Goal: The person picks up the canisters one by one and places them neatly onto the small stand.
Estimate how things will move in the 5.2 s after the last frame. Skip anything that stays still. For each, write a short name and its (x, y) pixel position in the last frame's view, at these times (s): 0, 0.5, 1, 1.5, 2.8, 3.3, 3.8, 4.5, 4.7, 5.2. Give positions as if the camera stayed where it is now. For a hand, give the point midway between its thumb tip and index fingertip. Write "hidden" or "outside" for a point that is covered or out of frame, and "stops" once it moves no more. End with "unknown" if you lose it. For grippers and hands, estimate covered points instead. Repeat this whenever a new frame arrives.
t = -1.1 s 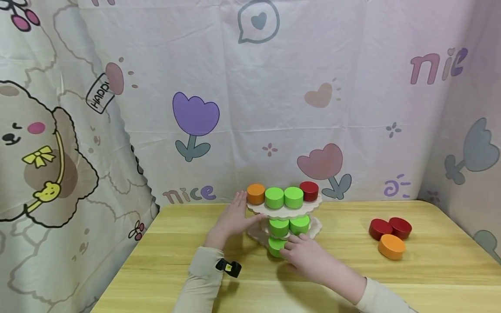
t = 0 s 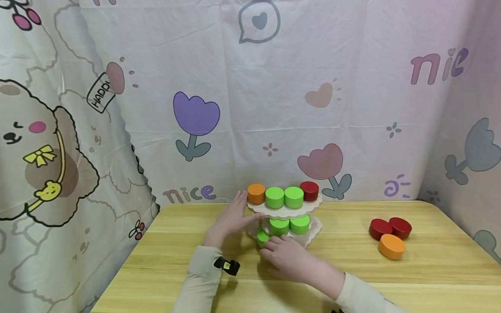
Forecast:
orange round canister: (391, 247) (391, 247) (391, 247) (391, 247) (391, 247) (391, 246) (390, 244) (391, 246) (387, 249) (372, 255)
right hand: (259, 265) (255, 262) (254, 263) (262, 265) (336, 259) (360, 250) (379, 244) (388, 249) (384, 253) (367, 259)

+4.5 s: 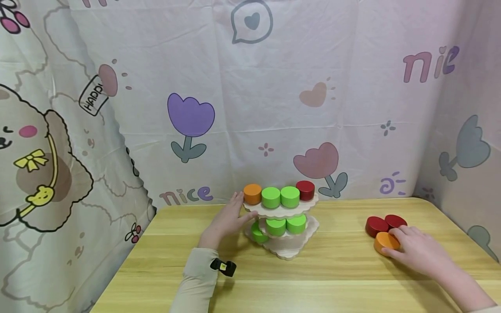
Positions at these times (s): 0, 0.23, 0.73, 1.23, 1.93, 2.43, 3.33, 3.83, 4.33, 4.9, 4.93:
orange round canister: (387, 243) (383, 246) (368, 253) (348, 258) (320, 261) (300, 258) (290, 253) (287, 251) (287, 251) (276, 244) (275, 244)
right hand: (384, 247) (380, 250) (363, 257) (344, 262) (314, 263) (294, 259) (284, 258) (284, 258) (286, 273) (279, 271) (278, 271)

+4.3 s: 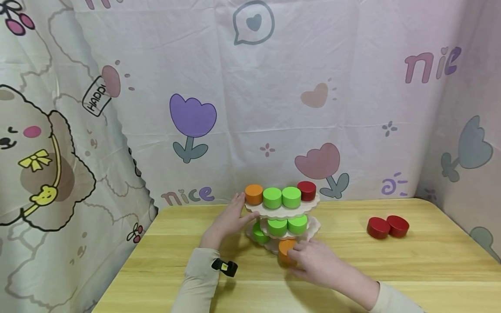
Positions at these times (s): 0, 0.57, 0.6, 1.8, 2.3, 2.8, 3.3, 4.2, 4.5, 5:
orange round canister: (288, 251) (277, 245) stops
red round canister: (378, 228) (378, 228) (378, 228) (378, 228) (378, 228) (378, 228) (377, 226) (376, 228) (370, 226) (358, 228)
right hand: (287, 273) (280, 272) (280, 271) (314, 250) (335, 231) (354, 222) (364, 224) (367, 227) (360, 224) (348, 228)

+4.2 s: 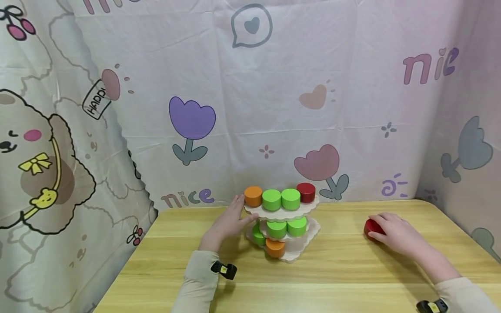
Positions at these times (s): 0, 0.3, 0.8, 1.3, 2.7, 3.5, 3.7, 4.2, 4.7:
red round canister: (375, 230) (369, 227) (357, 230) (340, 239) (308, 255) (302, 253) (301, 253) (299, 249) (295, 247)
right hand: (367, 228) (360, 226) (347, 230) (330, 241) (297, 258) stops

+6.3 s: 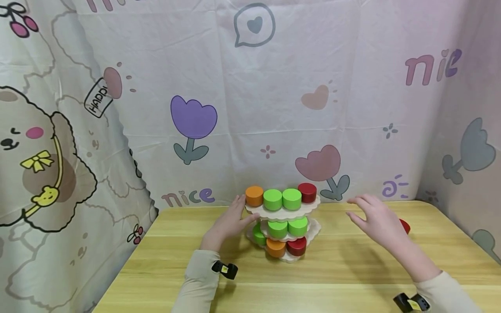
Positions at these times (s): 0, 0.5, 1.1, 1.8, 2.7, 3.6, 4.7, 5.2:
red round canister: (404, 227) (404, 227) (404, 227) (397, 229) (376, 225) (341, 227) (319, 233) (313, 233)
right hand: (346, 211) (365, 205) (383, 215) (395, 230) (371, 228) (338, 230) (315, 237) (308, 237)

